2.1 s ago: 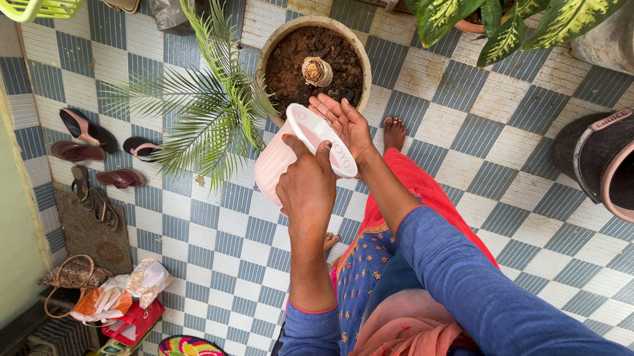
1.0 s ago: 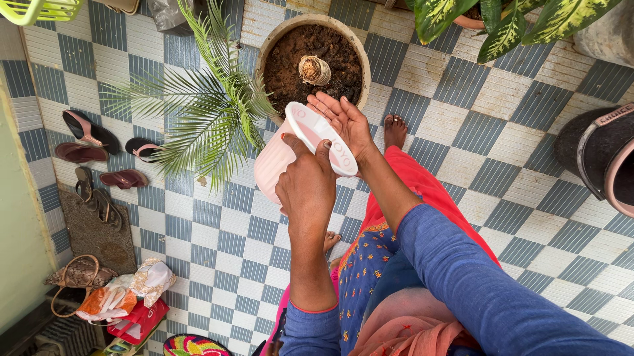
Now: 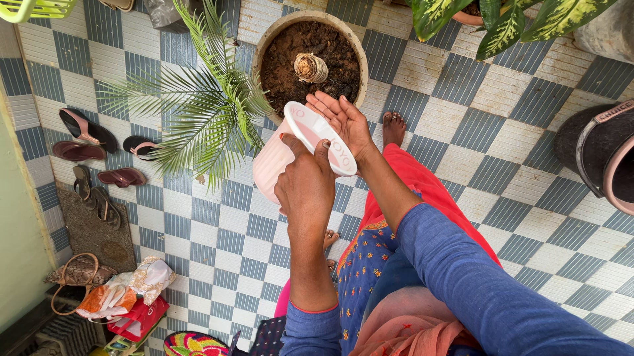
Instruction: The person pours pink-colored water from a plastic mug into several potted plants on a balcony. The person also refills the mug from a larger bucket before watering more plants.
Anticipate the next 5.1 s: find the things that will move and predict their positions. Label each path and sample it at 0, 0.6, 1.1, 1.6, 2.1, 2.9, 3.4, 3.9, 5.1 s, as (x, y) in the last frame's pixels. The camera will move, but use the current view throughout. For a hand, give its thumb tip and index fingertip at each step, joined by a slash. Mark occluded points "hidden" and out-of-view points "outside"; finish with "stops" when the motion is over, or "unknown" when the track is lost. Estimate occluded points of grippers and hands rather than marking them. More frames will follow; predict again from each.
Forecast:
left hand: (325, 144)/(284, 140) (325, 144)/(284, 141) (325, 144)/(284, 141) (325, 143)/(284, 141) (323, 143)/(289, 135) (331, 142)/(296, 127) (327, 143)/(294, 128) (323, 146)/(293, 134) (337, 148)/(293, 120)
right hand: (342, 94)/(314, 91) (343, 97)/(315, 94) (343, 96)/(315, 94) (342, 97)/(314, 94) (341, 99)/(313, 99) (344, 100)/(314, 102) (346, 97)/(320, 95) (345, 102)/(325, 100) (343, 103)/(318, 101)

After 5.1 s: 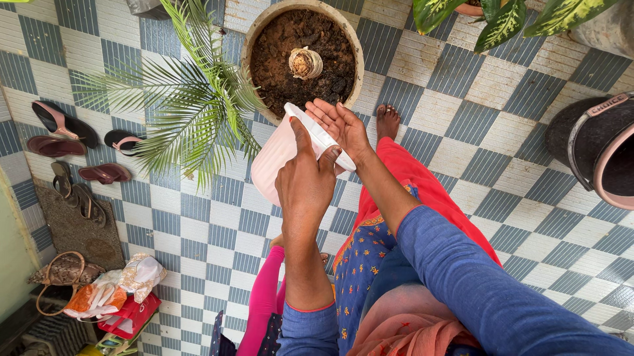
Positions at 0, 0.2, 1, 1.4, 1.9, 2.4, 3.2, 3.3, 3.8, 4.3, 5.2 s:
pink plastic mug with white rim: (299, 152) (299, 152) (301, 150) (308, 146) (310, 142) (307, 142) (298, 147) (298, 148) (298, 147) (301, 147) (319, 136)
left hand: (335, 150)/(289, 121) (335, 149)/(288, 120) (334, 152)/(288, 123) (309, 171)/(273, 142) (303, 173)/(270, 147) (306, 167)/(270, 146) (311, 161)/(273, 140) (312, 159)/(274, 140) (322, 144)/(284, 130) (322, 145)/(286, 132) (320, 156)/(284, 135)
right hand: (339, 100)/(313, 98) (340, 100)/(314, 98) (342, 99)/(317, 97) (349, 87)/(322, 85) (350, 80)/(324, 79) (346, 80)/(328, 81) (339, 91)/(311, 96) (338, 91)/(310, 98) (341, 93)/(316, 96) (344, 93)/(321, 95) (360, 80)/(330, 84)

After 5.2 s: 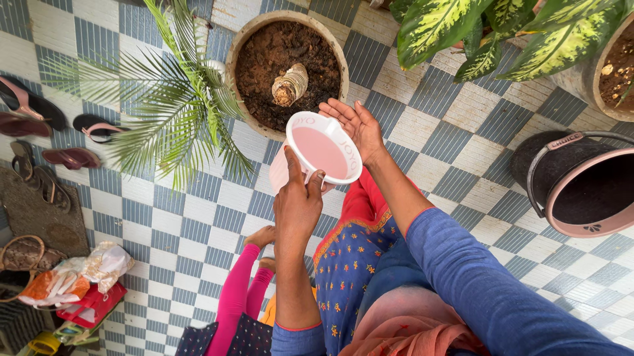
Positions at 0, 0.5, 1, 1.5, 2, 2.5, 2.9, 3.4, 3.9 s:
pink plastic mug with white rim: (318, 152) (321, 152) (324, 150) (327, 150) (326, 151) (324, 153) (318, 163) (311, 163) (309, 163)
left hand: (319, 172)/(283, 148) (317, 177)/(283, 150) (314, 177)/(281, 149) (312, 183)/(284, 157) (311, 184)/(284, 156) (309, 187)/(282, 160) (316, 186)/(283, 160) (320, 176)/(285, 149) (323, 174)/(286, 148)
right hand: (358, 99)/(327, 99) (363, 95)/(333, 93) (371, 88)/(338, 85) (376, 88)/(343, 83) (376, 88)/(343, 84) (373, 91)/(339, 86) (361, 102)/(335, 96) (354, 104)/(327, 98) (354, 105)/(329, 97)

